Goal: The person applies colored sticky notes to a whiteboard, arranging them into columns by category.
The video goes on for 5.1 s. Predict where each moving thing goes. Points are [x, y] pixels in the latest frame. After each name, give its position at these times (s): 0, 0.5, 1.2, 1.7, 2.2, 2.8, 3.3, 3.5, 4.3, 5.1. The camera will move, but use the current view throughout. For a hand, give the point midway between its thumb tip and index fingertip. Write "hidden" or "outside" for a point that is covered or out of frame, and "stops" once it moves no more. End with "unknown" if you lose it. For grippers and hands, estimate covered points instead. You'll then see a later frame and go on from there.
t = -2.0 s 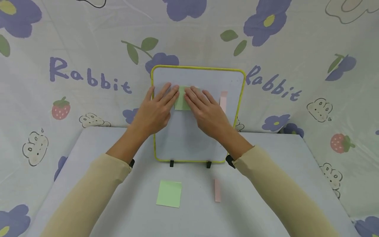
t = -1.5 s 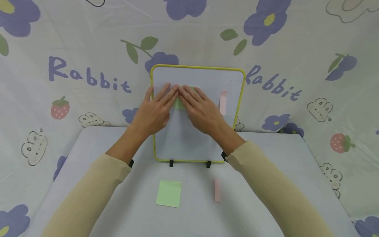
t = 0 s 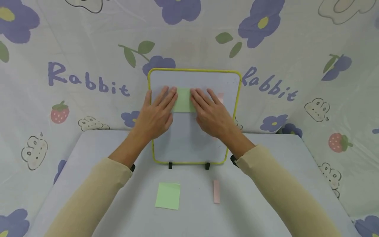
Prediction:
right hand: [198, 105] [194, 104] [192, 110] [192, 113] [189, 139] [182, 187] [179, 196] [179, 196] [180, 194] [182, 188]

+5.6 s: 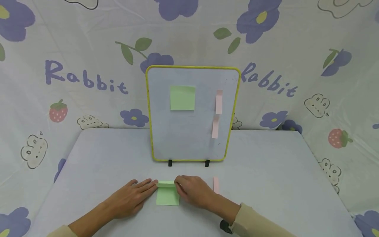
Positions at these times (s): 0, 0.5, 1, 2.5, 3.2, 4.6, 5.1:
green square sticky note: [168, 184] [168, 181] [169, 180] [182, 123] [183, 125] stops
right hand: [181, 179] [181, 174] [183, 170] [194, 131] stops

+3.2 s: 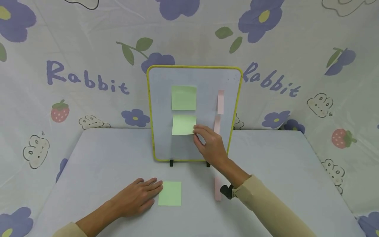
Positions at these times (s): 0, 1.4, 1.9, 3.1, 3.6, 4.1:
right hand: [197, 133] [197, 132] [196, 133] [187, 130] [189, 129] [199, 127]

